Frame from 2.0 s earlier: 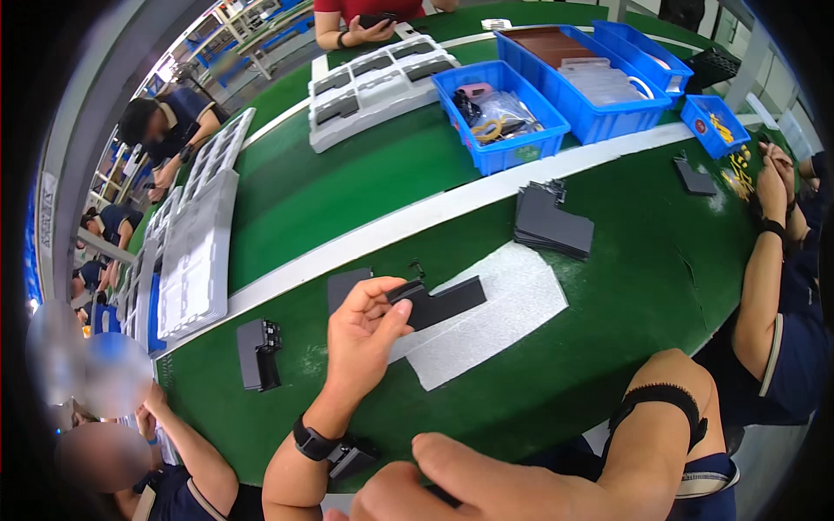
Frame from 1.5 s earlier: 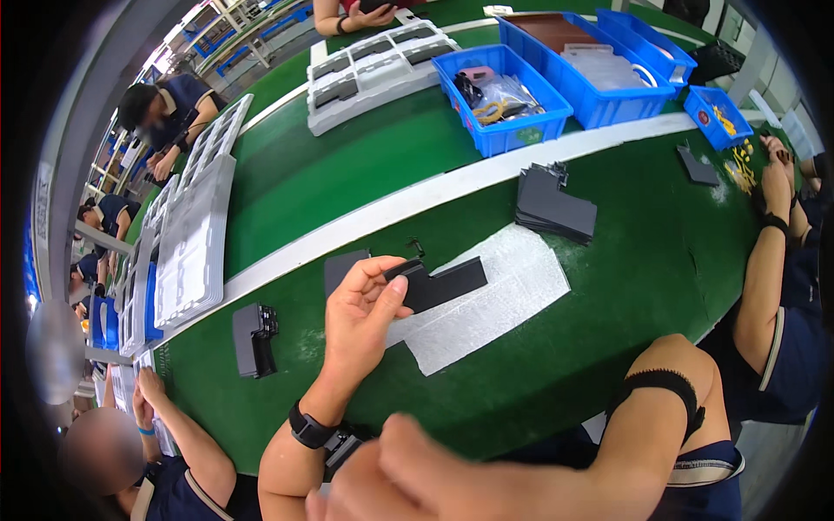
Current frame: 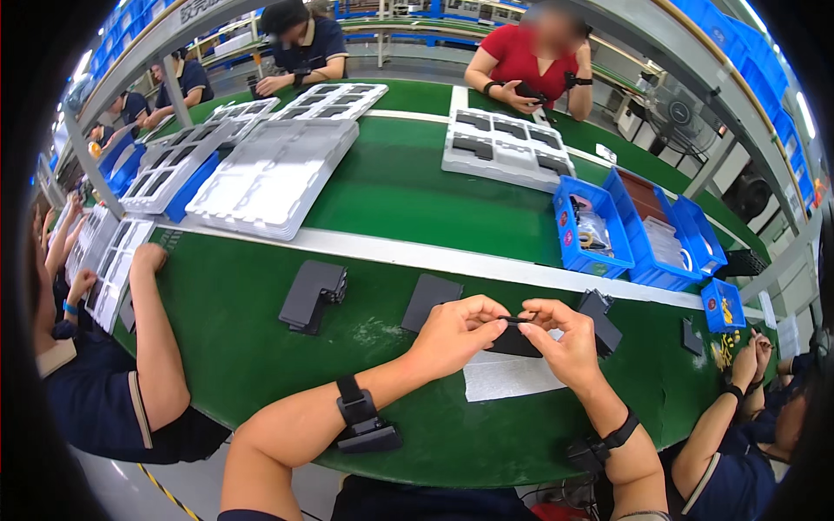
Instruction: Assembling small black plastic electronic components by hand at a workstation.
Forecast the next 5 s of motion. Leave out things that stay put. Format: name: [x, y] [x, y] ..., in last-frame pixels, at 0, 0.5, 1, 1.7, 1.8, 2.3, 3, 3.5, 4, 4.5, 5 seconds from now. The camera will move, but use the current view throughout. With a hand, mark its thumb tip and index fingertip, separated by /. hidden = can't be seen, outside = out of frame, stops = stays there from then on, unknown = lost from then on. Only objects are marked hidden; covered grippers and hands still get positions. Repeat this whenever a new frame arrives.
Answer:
black L-shaped battery: [516, 339] [507, 340] [510, 344] [511, 355] [511, 355] [516, 358] [507, 341] [512, 337] [482, 325] [460, 290] [443, 297]
left hand: [503, 324]/[504, 318] [502, 320]/[505, 316] [506, 320]/[506, 320] [521, 332]/[518, 327] [521, 331]/[517, 327] [520, 335]/[518, 331] [507, 331]/[503, 329] [495, 331]/[497, 319] [479, 295]/[480, 274] [461, 300]/[456, 282] [438, 308]/[440, 286]
right hand: [526, 323]/[525, 314] [533, 326]/[526, 318] [530, 325]/[527, 319] [540, 330]/[540, 328] [540, 330]/[538, 329] [534, 338]/[529, 330] [516, 336]/[517, 325] [511, 336]/[516, 329] [514, 335]/[510, 332] [539, 321]/[541, 318] [575, 325]/[594, 310]

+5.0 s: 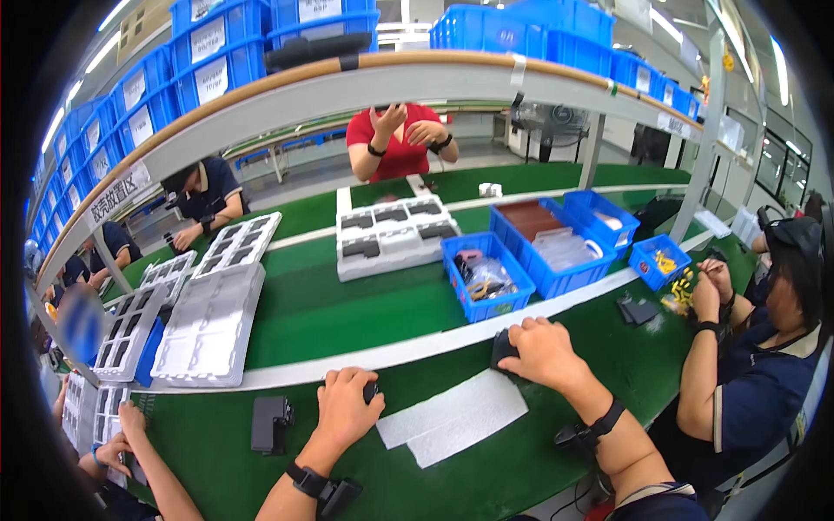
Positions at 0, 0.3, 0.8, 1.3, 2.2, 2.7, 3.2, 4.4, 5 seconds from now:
black L-shaped battery: [369, 391] [363, 395] [354, 403] stops
black L-shaped battery: [503, 346] [503, 346] [506, 352] [505, 355] [437, 408] [446, 404] [445, 400] [451, 398] [452, 402]
left hand: [378, 398]/[373, 380] [397, 401]/[389, 377] [432, 410]/[436, 399] [436, 405]/[441, 391] [434, 405]/[434, 398] [429, 411]/[430, 403] [435, 416]/[432, 397] [435, 414]/[434, 408] [430, 420]/[428, 412]
right hand: [506, 363]/[518, 342] [520, 368]/[500, 329] [517, 372]/[507, 335] [525, 367]/[523, 341] [451, 399]/[451, 388] [450, 401]/[448, 394] [450, 400]/[452, 396] [449, 407]/[450, 404] [444, 416]/[449, 411]

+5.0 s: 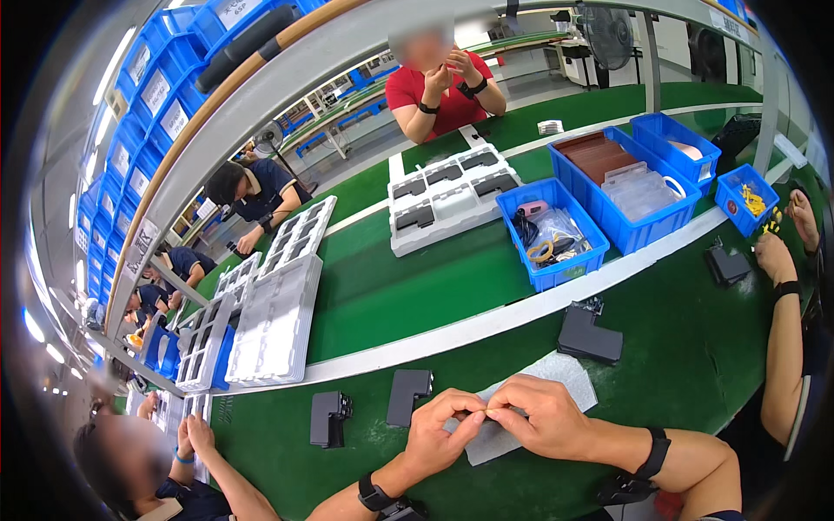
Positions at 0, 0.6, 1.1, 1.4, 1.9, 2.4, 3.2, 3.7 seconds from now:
black L-shaped battery: [487, 413] [490, 409] [504, 408] [508, 403] [513, 397] [516, 398] [511, 401] [503, 401]
left hand: [484, 414]/[482, 405] [487, 410]/[488, 396] [493, 404]/[495, 395] [495, 400]/[496, 388] [502, 396]/[502, 389] [503, 392]/[505, 384] [497, 397]/[499, 386] [489, 393]/[495, 384]
right hand: [494, 413]/[500, 408] [500, 401]/[505, 397] [508, 399]/[513, 395] [511, 396]/[509, 384] [519, 389]/[514, 385] [525, 385]/[522, 383] [519, 390]/[512, 385] [522, 390]/[510, 388]

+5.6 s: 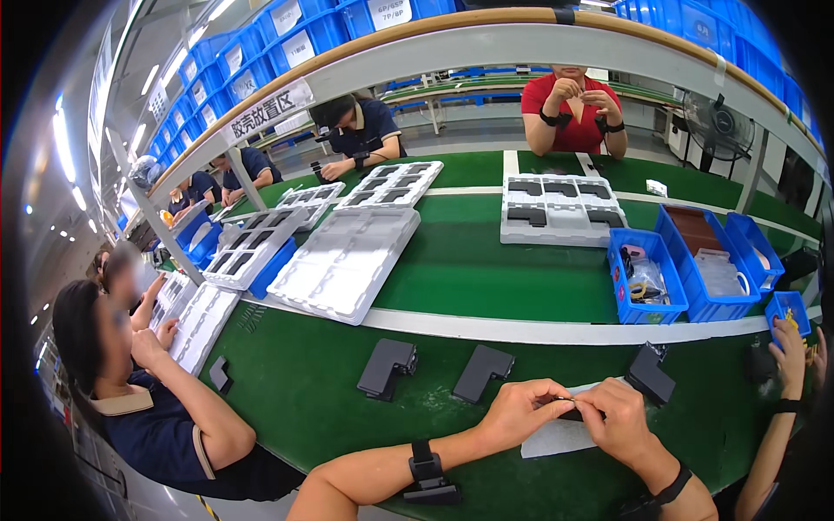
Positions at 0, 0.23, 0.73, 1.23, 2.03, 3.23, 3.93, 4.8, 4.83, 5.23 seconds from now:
black L-shaped battery: [572, 410] [569, 412] [568, 401] [569, 401] [565, 400] [483, 371] [504, 358] hidden hidden hidden
left hand: [569, 401]/[567, 398] [565, 403]/[563, 400] [562, 399]/[560, 397] [561, 396]/[559, 395] [555, 394]/[554, 387] [506, 340]/[501, 334] [504, 372]/[506, 342] [500, 377]/[514, 346] [499, 377]/[514, 347] [509, 381]/[517, 350]
right hand: [581, 403]/[583, 400] [575, 408]/[576, 398] [574, 401]/[574, 390] [575, 401]/[578, 387] [576, 397]/[571, 383] [572, 401]/[570, 395] [638, 387]/[652, 371] [644, 389]/[649, 359] stops

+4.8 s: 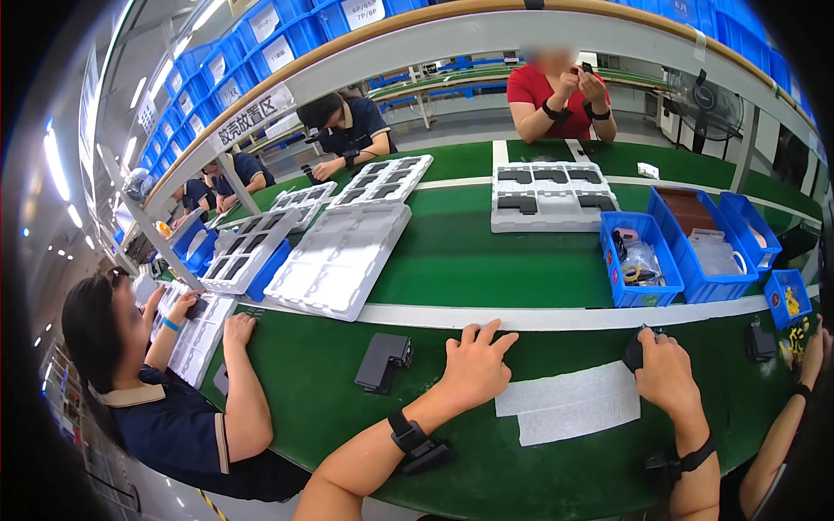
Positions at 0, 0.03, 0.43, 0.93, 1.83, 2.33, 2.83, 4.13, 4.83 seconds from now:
black L-shaped battery: [635, 350] [635, 350] [632, 351] [616, 344] [579, 391] [577, 390] [574, 392] [560, 397] [550, 390]
left hand: [497, 366]/[509, 334] [496, 366]/[510, 335] [506, 369]/[513, 338] [563, 391]/[569, 366] [533, 384]/[535, 373] [528, 377]/[533, 369] [529, 374]/[532, 371] [568, 384]/[568, 378] [566, 379]/[567, 375]
right hand: [644, 373]/[647, 342] [644, 371]/[647, 341] [642, 372]/[650, 343] [638, 365]/[645, 346] [550, 386]/[556, 377] [554, 383]/[555, 378] [553, 381]/[553, 376] [576, 389]/[578, 381] [578, 383]/[575, 375]

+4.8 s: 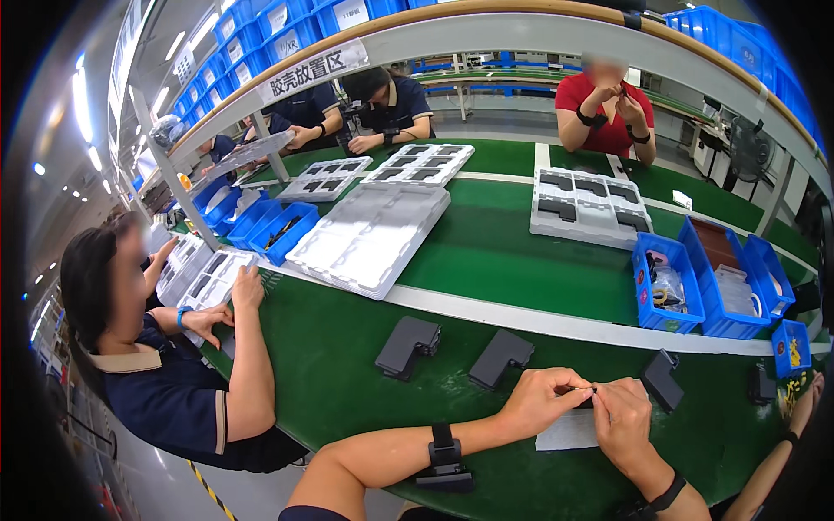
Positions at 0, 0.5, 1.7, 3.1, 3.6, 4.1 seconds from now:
black L-shaped battery: [586, 397] [582, 392] [507, 361] hidden [494, 356] [494, 356]
black L-shaped battery: [662, 380] [662, 380] hidden [656, 370] [592, 388] [599, 401]
left hand: [587, 389]/[587, 386] [583, 389]/[588, 380] [535, 331]/[527, 330] [517, 368]/[522, 339] [586, 388]/[586, 375] [592, 390]/[594, 382]
right hand: [597, 395]/[596, 387] [598, 394]/[602, 388] [625, 377]/[629, 370] [657, 391]/[668, 368] [596, 410]/[606, 396] [619, 385]/[621, 381]

